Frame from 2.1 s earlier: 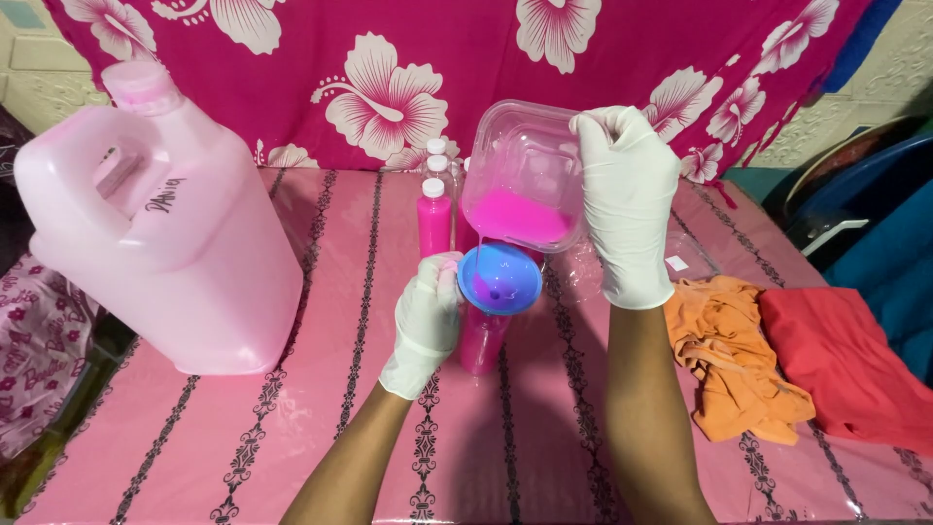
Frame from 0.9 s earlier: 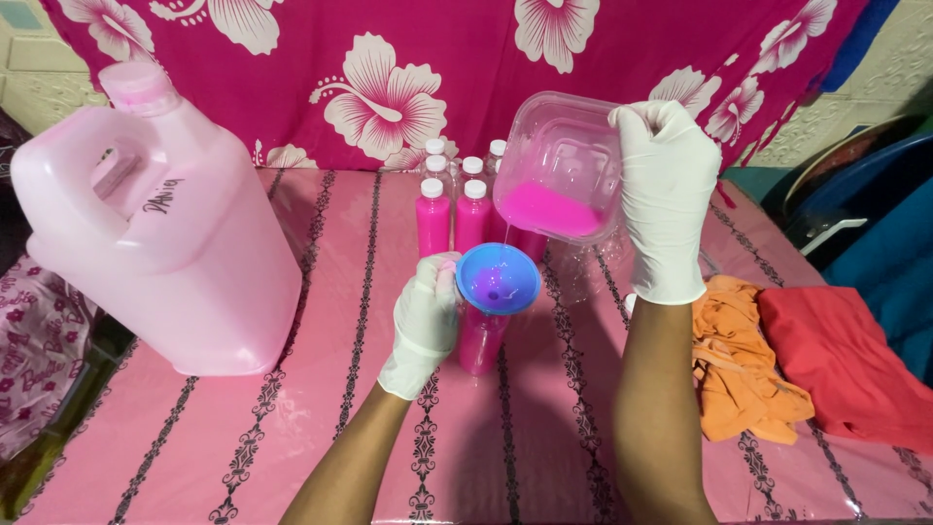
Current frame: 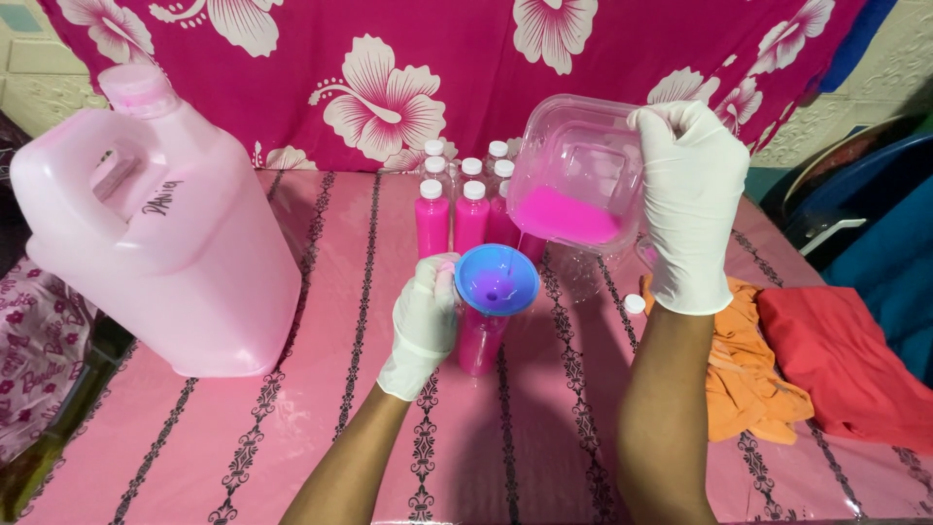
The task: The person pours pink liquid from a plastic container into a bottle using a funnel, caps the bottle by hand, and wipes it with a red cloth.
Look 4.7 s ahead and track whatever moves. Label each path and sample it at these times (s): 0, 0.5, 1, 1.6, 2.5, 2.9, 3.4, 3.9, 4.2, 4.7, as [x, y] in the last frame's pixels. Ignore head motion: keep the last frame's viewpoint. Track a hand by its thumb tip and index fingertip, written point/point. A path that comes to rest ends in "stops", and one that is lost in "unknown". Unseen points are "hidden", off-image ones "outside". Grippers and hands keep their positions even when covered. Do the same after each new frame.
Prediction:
clear plastic container: [579, 174] [578, 180] [573, 189] [544, 196] [518, 193] [514, 191] [526, 184] [552, 180] [563, 181] [576, 189]
right hand: [641, 120]/[636, 122] [638, 127]/[633, 127] [631, 130]/[628, 128] [597, 142]/[592, 138] [563, 140]/[561, 137] [557, 139]/[554, 139] [567, 133]/[565, 133] [598, 132]/[596, 130] [614, 130]/[612, 131] [627, 134]/[625, 129]

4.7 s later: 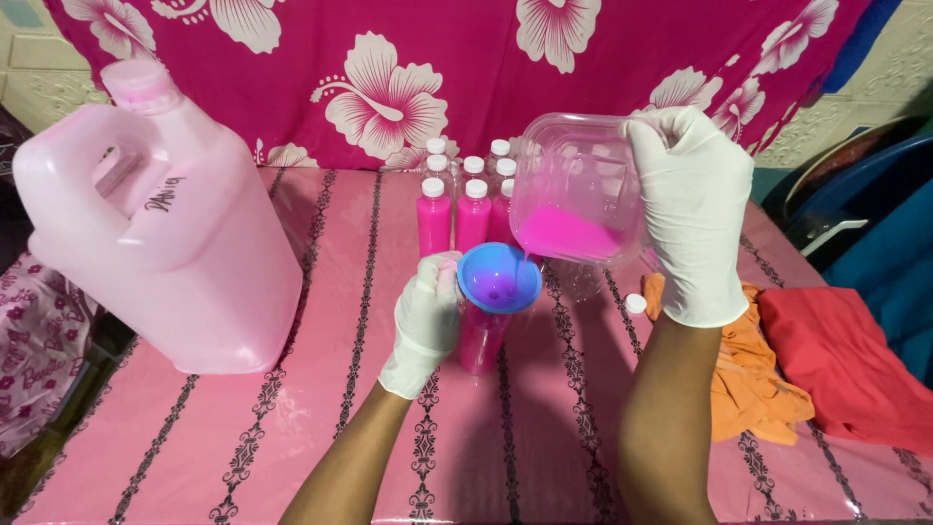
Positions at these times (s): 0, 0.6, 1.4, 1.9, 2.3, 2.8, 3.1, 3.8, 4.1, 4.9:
clear plastic container: [579, 188] [561, 198] [525, 188] [534, 179] [550, 181] [539, 201] [539, 188] [522, 193] [535, 189] [500, 224]
right hand: [630, 133]/[629, 128] [614, 139]/[611, 136] [575, 138]/[572, 131] [583, 131]/[580, 121] [602, 131]/[597, 124] [584, 145]/[577, 139] [591, 135]/[588, 125] [569, 140]/[569, 122] [579, 134]/[578, 119] [522, 167]/[516, 159]

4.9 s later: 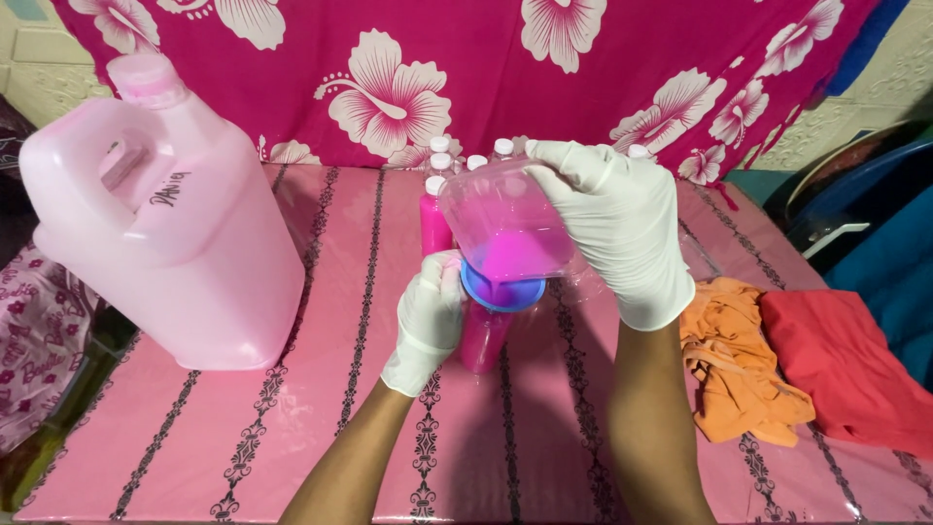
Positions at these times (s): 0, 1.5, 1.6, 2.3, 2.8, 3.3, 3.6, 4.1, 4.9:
clear plastic container: [507, 222] [507, 237] [501, 235] [502, 228] [510, 224] [521, 213] [517, 210] [509, 205] [514, 245]
right hand: [530, 164]/[524, 157] [542, 185]/[536, 198] [545, 183]/[537, 196] [548, 182]/[538, 195] [559, 166]/[548, 182] [567, 161]/[555, 168] [570, 157]/[559, 171] [561, 153]/[547, 164] [565, 241]/[594, 282]

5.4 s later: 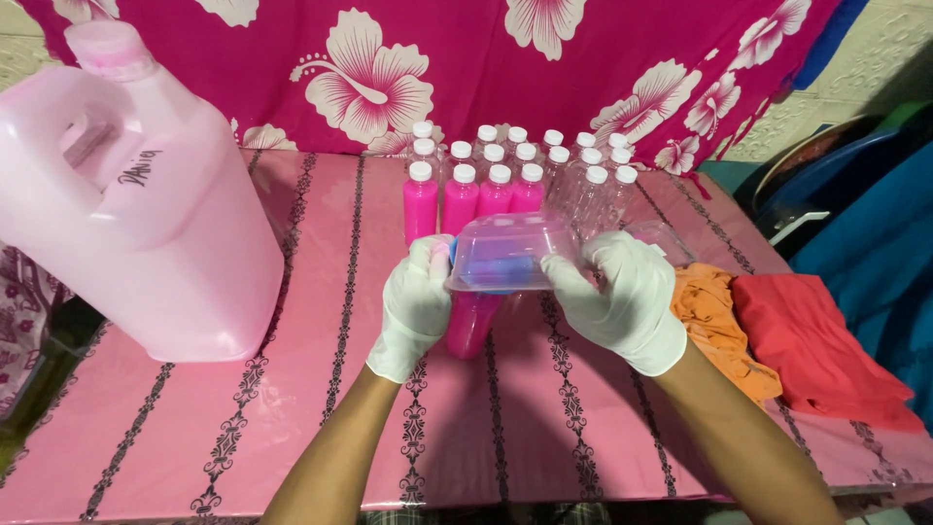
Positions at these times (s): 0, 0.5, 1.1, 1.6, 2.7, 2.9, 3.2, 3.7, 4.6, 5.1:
clear plastic container: [510, 252] [514, 256] [507, 257] [516, 253] [513, 268] [516, 271] [520, 273] [515, 267] [546, 232] [675, 208]
left hand: [448, 247]/[452, 248] [448, 247]/[454, 251] [440, 252]/[449, 252] [447, 249]/[453, 251] [448, 251]/[453, 260] stops
right hand: [558, 251]/[587, 271] [582, 254]/[542, 241] [542, 247]/[487, 245] [567, 254]/[498, 245] [566, 256]/[507, 252] [584, 255]/[518, 241] [592, 251]/[525, 238] [593, 251]/[529, 238] [609, 222]/[575, 188] [694, 210]/[708, 215]

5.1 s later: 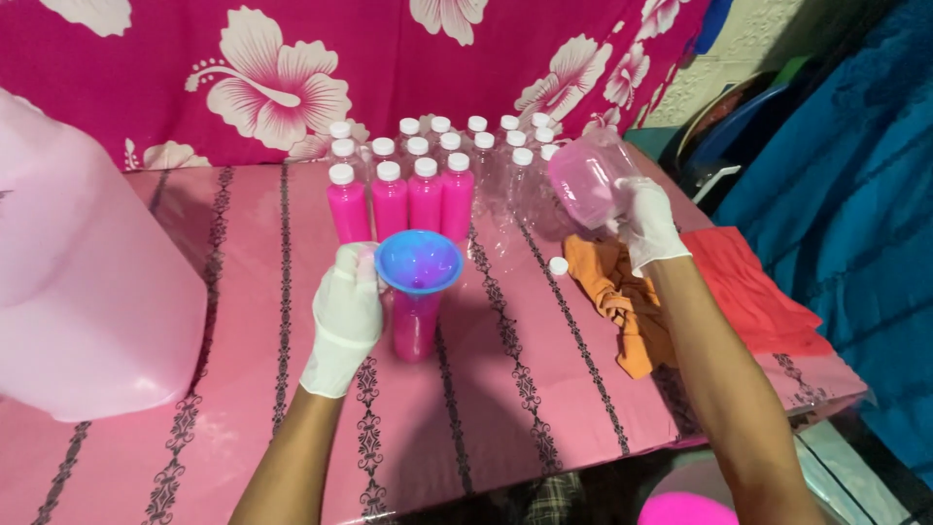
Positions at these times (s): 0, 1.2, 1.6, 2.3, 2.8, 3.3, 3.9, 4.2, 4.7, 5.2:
clear plastic container: [592, 179] [597, 206] stops
blue funnel: [418, 262] [409, 263] [408, 265] [408, 264] [413, 264] [409, 261] [394, 260] [390, 261] [396, 246] [402, 237]
left hand: [363, 254]/[377, 263] [353, 253]/[372, 260] [353, 255]/[372, 260] [351, 253]/[369, 261] [355, 252]/[372, 258] [355, 250]/[368, 255] [330, 268]/[328, 234] [314, 269]/[331, 243] stops
right hand: [614, 179]/[628, 182] [609, 176]/[636, 168] [632, 191]/[641, 196] [638, 197]/[645, 215] [608, 252]/[615, 262] [586, 227]/[602, 232] [374, 322]/[362, 187] [365, 322]/[347, 211] [388, 293]/[355, 186] [389, 289]/[366, 178]

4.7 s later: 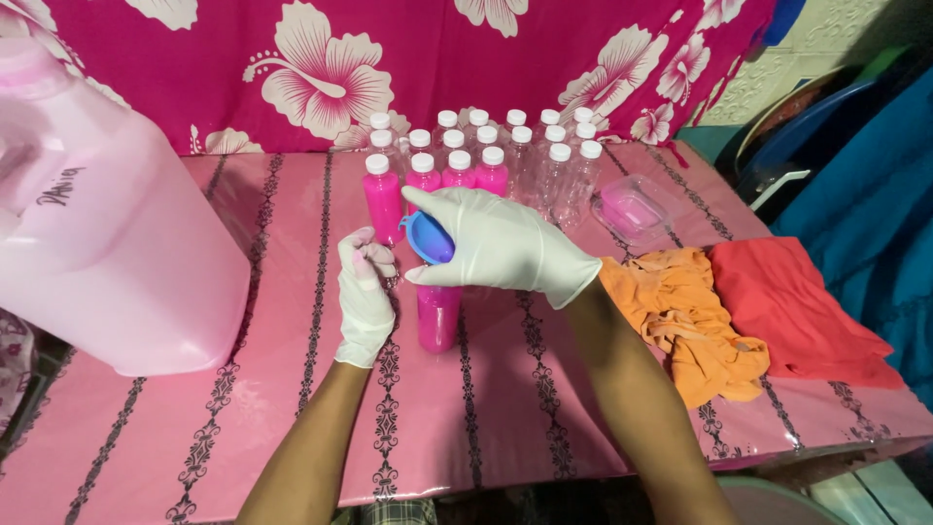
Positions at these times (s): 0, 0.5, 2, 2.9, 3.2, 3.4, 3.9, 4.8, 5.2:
blue funnel: [432, 238] [438, 228] [439, 243] [433, 251] [441, 254] [446, 248] [447, 246] [471, 240] [531, 214]
uncapped bottle of pink liquid: [437, 314] [437, 314] [437, 314] [437, 314] [437, 314] [437, 314] [437, 314] [446, 307] [493, 291]
left hand: [351, 252]/[373, 237] [354, 253]/[375, 237] [434, 272]/[413, 243] [406, 237]/[400, 218] [405, 238]/[403, 222] [408, 238]/[405, 223] [393, 248]/[389, 212] [477, 301]/[438, 272] [527, 284]/[489, 255]
right hand: [421, 283]/[397, 177] [422, 279]/[407, 169] [424, 287]/[401, 186] [416, 306]/[397, 194] [435, 330]/[415, 194] [436, 311]/[437, 183] [436, 289]/[453, 189] [458, 276]/[480, 186] [514, 242]/[549, 158]

